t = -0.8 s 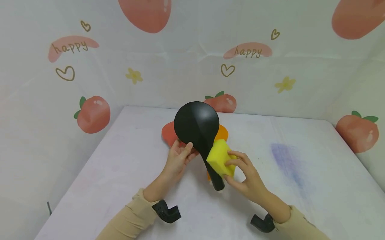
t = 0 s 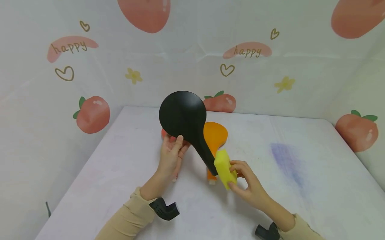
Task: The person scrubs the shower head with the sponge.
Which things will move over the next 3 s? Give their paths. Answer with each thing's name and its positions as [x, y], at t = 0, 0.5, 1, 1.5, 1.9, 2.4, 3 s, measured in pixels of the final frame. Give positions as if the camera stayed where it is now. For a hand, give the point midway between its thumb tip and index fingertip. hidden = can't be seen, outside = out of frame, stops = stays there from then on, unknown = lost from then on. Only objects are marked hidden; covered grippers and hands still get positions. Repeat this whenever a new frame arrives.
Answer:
black shower head: [187, 125] [181, 124] [182, 124] [180, 121] [178, 121] [181, 125] [189, 129]
yellow sponge: [224, 169] [221, 170] [229, 161] [222, 172] [225, 168] [234, 159] [227, 155]
right hand: [228, 179] [225, 184] [230, 166] [228, 167] [230, 168] stops

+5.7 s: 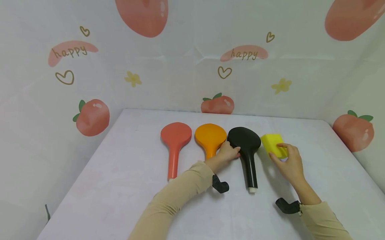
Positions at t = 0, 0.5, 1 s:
yellow sponge: [274, 145] [277, 145] [282, 146]
right hand: [275, 151] [280, 150] [285, 150]

